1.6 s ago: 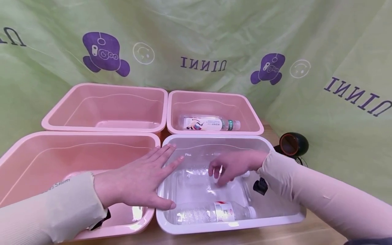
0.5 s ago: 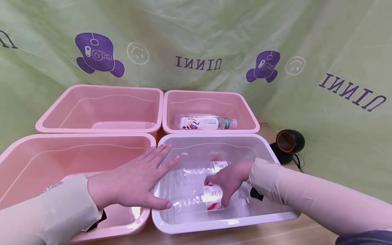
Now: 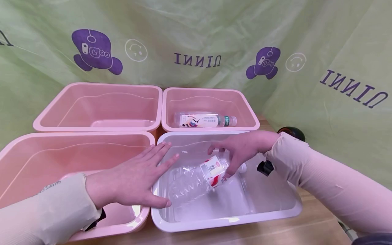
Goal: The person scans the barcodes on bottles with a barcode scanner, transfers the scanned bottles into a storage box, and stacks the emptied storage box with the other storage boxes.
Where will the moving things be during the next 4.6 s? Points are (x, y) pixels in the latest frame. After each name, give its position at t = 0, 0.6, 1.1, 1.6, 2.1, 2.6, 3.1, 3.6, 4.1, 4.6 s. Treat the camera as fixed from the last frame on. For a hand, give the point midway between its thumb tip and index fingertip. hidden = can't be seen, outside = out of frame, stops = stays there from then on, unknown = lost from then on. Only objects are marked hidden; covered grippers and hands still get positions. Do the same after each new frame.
clear plastic bottle with red and white label: (202, 178) (192, 179) (188, 180) (207, 141) (221, 125) (255, 97) (283, 84) (289, 97) (284, 112) (280, 127)
right hand: (217, 169) (205, 162) (197, 158) (224, 117) (244, 97) (281, 72) (315, 64) (315, 76) (299, 93) (294, 110)

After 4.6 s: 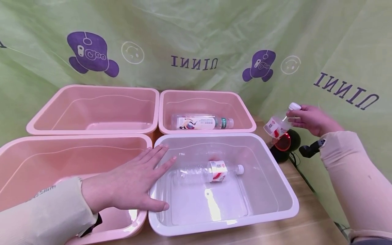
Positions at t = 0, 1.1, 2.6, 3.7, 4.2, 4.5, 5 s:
clear plastic bottle with red and white label: (276, 128) (277, 136) (164, 81) (112, 102) (118, 113) (122, 117) (119, 128)
right hand: (289, 112) (289, 120) (189, 63) (130, 87) (131, 95) (134, 101) (146, 98)

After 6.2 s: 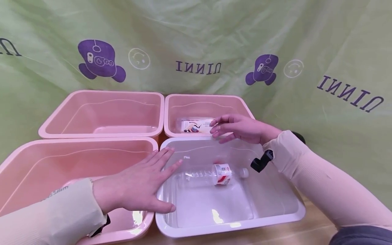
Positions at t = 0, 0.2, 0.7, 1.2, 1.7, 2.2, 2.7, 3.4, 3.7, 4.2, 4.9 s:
clear plastic bottle with red and white label: (213, 176) (213, 176) (213, 176) (212, 176) (214, 179) (206, 176) (203, 167) (192, 164) (193, 163) (203, 143) (239, 99)
right hand: (215, 128) (218, 143) (220, 164) (222, 178) (232, 180) (221, 174) (222, 158) (198, 152) (199, 151) (218, 127) (261, 75)

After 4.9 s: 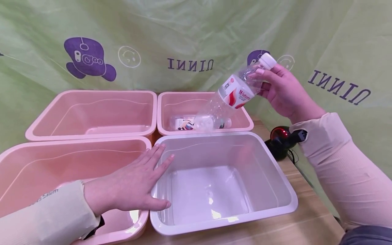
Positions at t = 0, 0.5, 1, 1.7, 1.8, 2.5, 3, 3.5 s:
clear plastic bottle with red and white label: (232, 95) (254, 83) (279, 83) (273, 115) (272, 118) (274, 133) (273, 120) (263, 75)
right hand: (254, 71) (277, 61) (301, 63) (285, 98) (284, 100) (286, 116) (287, 103) (290, 64)

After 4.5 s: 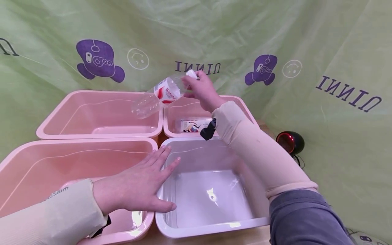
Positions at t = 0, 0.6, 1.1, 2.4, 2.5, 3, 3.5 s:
clear plastic bottle with red and white label: hidden (141, 102) (136, 115) (126, 131) stops

